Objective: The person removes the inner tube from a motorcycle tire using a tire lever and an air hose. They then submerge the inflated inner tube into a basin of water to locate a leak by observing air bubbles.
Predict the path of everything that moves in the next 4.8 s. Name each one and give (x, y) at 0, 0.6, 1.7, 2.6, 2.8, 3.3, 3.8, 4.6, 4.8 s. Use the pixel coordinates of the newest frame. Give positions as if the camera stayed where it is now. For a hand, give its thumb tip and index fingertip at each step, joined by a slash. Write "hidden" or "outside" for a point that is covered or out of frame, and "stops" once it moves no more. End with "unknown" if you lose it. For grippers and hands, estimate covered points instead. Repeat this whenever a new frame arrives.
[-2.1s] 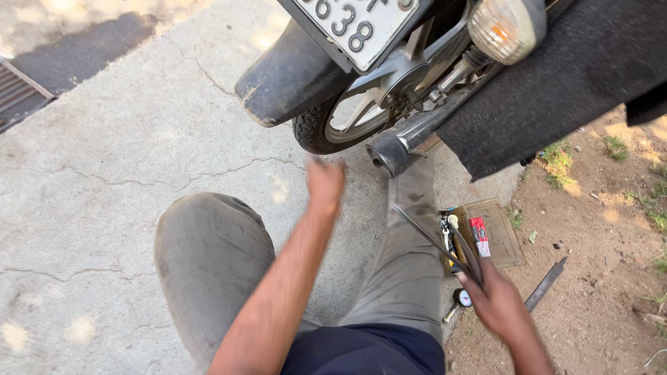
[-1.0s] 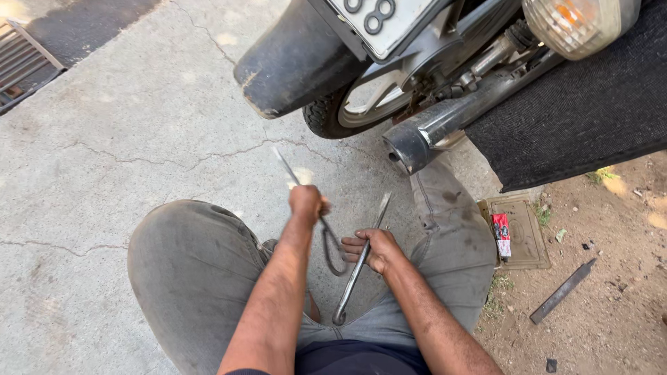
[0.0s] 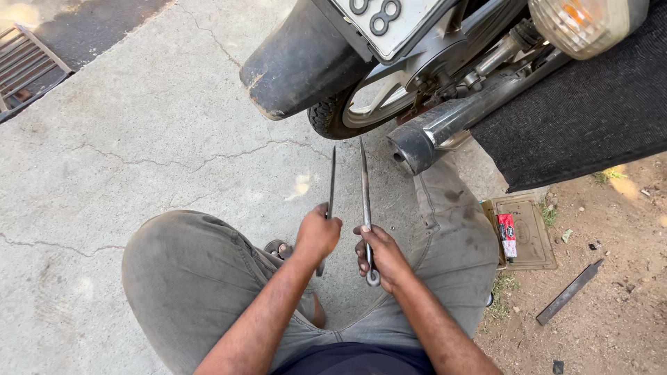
loop-handled tire lever: (329, 208) (304, 192) (308, 192) (336, 173) (358, 168) (352, 174) (352, 174) (359, 170) (357, 169)
hook-ended steel tire lever: (367, 214) (344, 187) (385, 162) (393, 148) (390, 147) (403, 144) (410, 126) (424, 221) (421, 208)
left hand: (337, 220)/(326, 203) (304, 211)/(298, 193) (306, 209)/(312, 182) (338, 186)/(336, 162) (373, 180)/(365, 167) (359, 183)/(364, 172) (381, 217)/(357, 185) (388, 227)/(367, 202) (390, 229)/(367, 200)
right hand: (363, 228)/(355, 232) (340, 209)/(340, 196) (397, 168)/(376, 163) (403, 160)/(385, 153) (403, 185)/(400, 168) (421, 183)/(429, 165) (439, 159)/(449, 150) (444, 258)/(449, 250) (441, 235)/(452, 227)

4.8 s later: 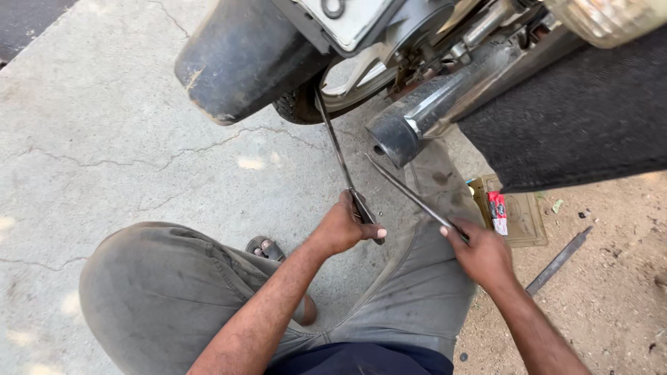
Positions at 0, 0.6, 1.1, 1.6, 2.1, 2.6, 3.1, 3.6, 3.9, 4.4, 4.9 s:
loop-handled tire lever: (344, 167) (353, 169) (345, 168) (341, 168) (343, 137) (341, 133) (344, 132) (359, 88) (348, 107) (354, 96) (357, 103)
hook-ended steel tire lever: (419, 201) (374, 138) (385, 149) (397, 162) (411, 178) (388, 172) (373, 193) (295, 248) (269, 240) (259, 214) (256, 200)
left hand: (386, 233)/(359, 200) (395, 228)/(369, 206) (386, 221)/(360, 203) (382, 218)/(359, 200) (412, 174)/(378, 148) (403, 171)/(392, 162) (399, 175)/(369, 163) (303, 241)/(307, 239) (287, 270)/(261, 221) (237, 276)/(221, 218) (228, 264)/(227, 220)
right hand: (444, 231)/(455, 219) (414, 168)/(421, 169) (448, 131)/(451, 135) (467, 105)/(468, 105) (422, 193)/(429, 180) (408, 195)/(415, 181) (404, 172)/(406, 165) (395, 95)/(402, 94) (397, 89)/(376, 85) (404, 79)/(377, 73) (414, 71)/(382, 67)

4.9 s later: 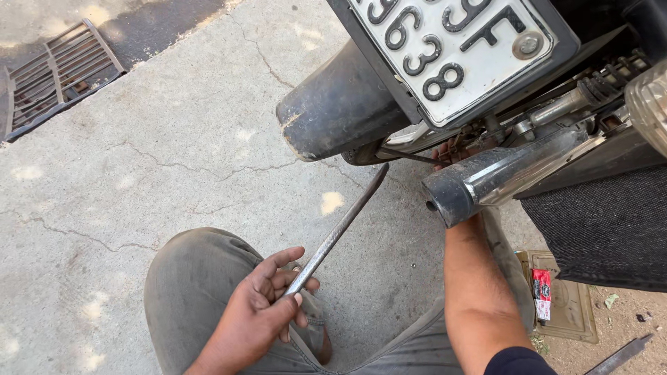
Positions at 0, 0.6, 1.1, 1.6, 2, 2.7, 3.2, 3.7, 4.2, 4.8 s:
loop-handled tire lever: (425, 159) (424, 167) (433, 168) (428, 164) (435, 173) (431, 169) (424, 170) (407, 161) (421, 161) (422, 173)
hook-ended steel tire lever: (331, 240) (324, 234) (326, 209) (398, 212) (414, 195) (398, 182) (366, 198) (368, 225) (324, 242) (326, 227)
left hand: (296, 297)/(299, 252) (299, 260)/(322, 235) (305, 237)/(304, 226) (423, 267)/(423, 262) (452, 211)/(450, 213) (407, 185)/(402, 190) (360, 204)/(358, 208) (369, 279)/(357, 263) (317, 302)/(306, 256) (306, 265)/(308, 235)
right hand: (489, 142)/(458, 133) (491, 146)/(460, 136) (492, 145)/(463, 137) (495, 149)/(467, 140) (488, 169)/(464, 160) (488, 174)/(467, 167) (483, 164)/(464, 157) (435, 155)/(422, 148) (461, 153)/(445, 147) (469, 160)/(452, 159)

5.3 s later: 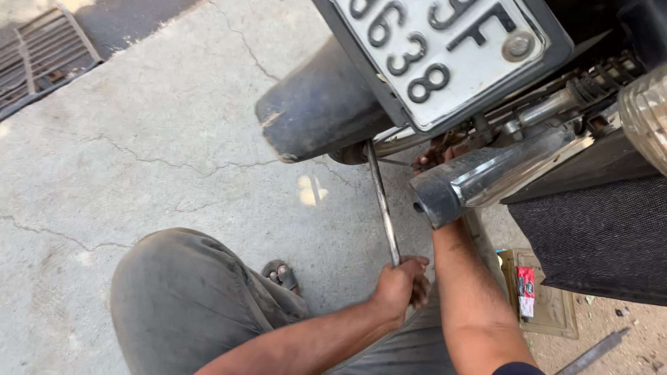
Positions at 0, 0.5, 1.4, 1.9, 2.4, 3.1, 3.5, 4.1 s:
loop-handled tire lever: (409, 165) (412, 174) (429, 175) (402, 161) (397, 160) hidden hidden hidden
hook-ended steel tire lever: (387, 217) (405, 208) (384, 183) (371, 197) (356, 227) (330, 241) (331, 257) (321, 242)
motorcycle rear wheel with tire: (391, 141) (391, 141) (391, 141) (391, 141) (391, 141) (391, 141) (411, 147) (404, 150)
left hand: (417, 268)/(425, 265) (438, 235)/(443, 235) (388, 181)/(381, 183) (363, 233)/(358, 237) (354, 307)/(346, 270) (322, 311)/(327, 293) (318, 321)/(326, 283) (311, 285)/(312, 263)
right hand: (458, 152)/(442, 149) (465, 162)/(450, 158) (461, 165)/(446, 165) (423, 160)/(412, 162) (420, 159)/(417, 160) (406, 162)/(402, 147) (459, 107)/(449, 92) (451, 107)/(445, 91)

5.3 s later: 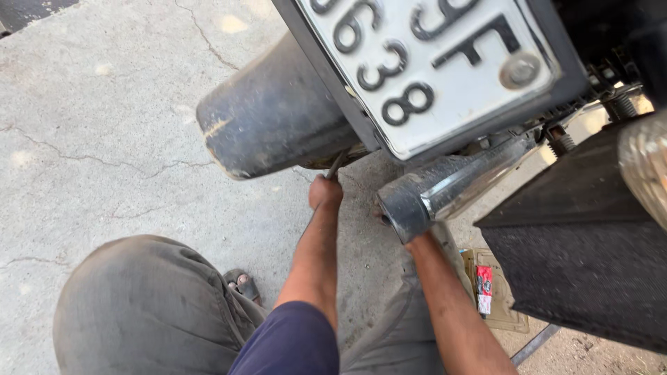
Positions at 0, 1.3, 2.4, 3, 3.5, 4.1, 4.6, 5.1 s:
hook-ended steel tire lever: (332, 172) (343, 245) (317, 264) (290, 268) (268, 272) (358, 175) (376, 142) (355, 235)
motorcycle rear wheel with tire: (339, 156) (339, 156) (369, 125) (371, 124) (371, 127) (369, 126) (369, 126) (399, 127)
left hand: (341, 172)/(333, 181) (356, 299)/(349, 303) outside/(315, 328) (278, 361)/(293, 304) (254, 352)/(274, 290) (409, 240)/(404, 227) (311, 166)/(295, 129) (352, 144)/(339, 109)
right hand: (392, 199)/(386, 199) (482, 238)/(471, 236) (404, 64)/(399, 44) (392, 83)/(383, 69) (384, 87)/(376, 72) (344, 242)/(380, 203) (376, 147)/(383, 145) (336, 263)/(337, 264)

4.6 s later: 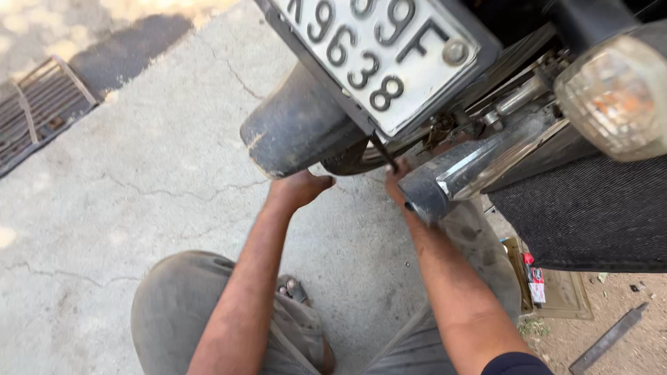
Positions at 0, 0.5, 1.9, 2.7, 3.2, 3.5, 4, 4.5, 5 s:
hook-ended steel tire lever: (390, 161) (371, 236) (325, 231) (353, 176) (356, 246) (332, 251) (349, 227) (346, 170) (350, 239)
motorcycle rear wheel with tire: (380, 148) (403, 144) (400, 136) (375, 137) (382, 152) (381, 147) (379, 142) (362, 140) (376, 146)
left hand: (332, 180)/(318, 151) (363, 158)/(353, 133) (351, 153)/(348, 144) (339, 164)/(330, 156) (349, 185)/(327, 150) (339, 168)/(325, 141) (339, 157)/(337, 137) (328, 166)/(313, 138) (338, 182)/(322, 145)
right hand: (390, 166)/(396, 164) (356, 261)/(357, 263) (312, 221)/(307, 236) (346, 195)/(348, 204) (347, 266)/(336, 265) (325, 257)/(316, 263) (336, 242)/(336, 241) (339, 195)/(342, 208) (333, 261)/(333, 260)

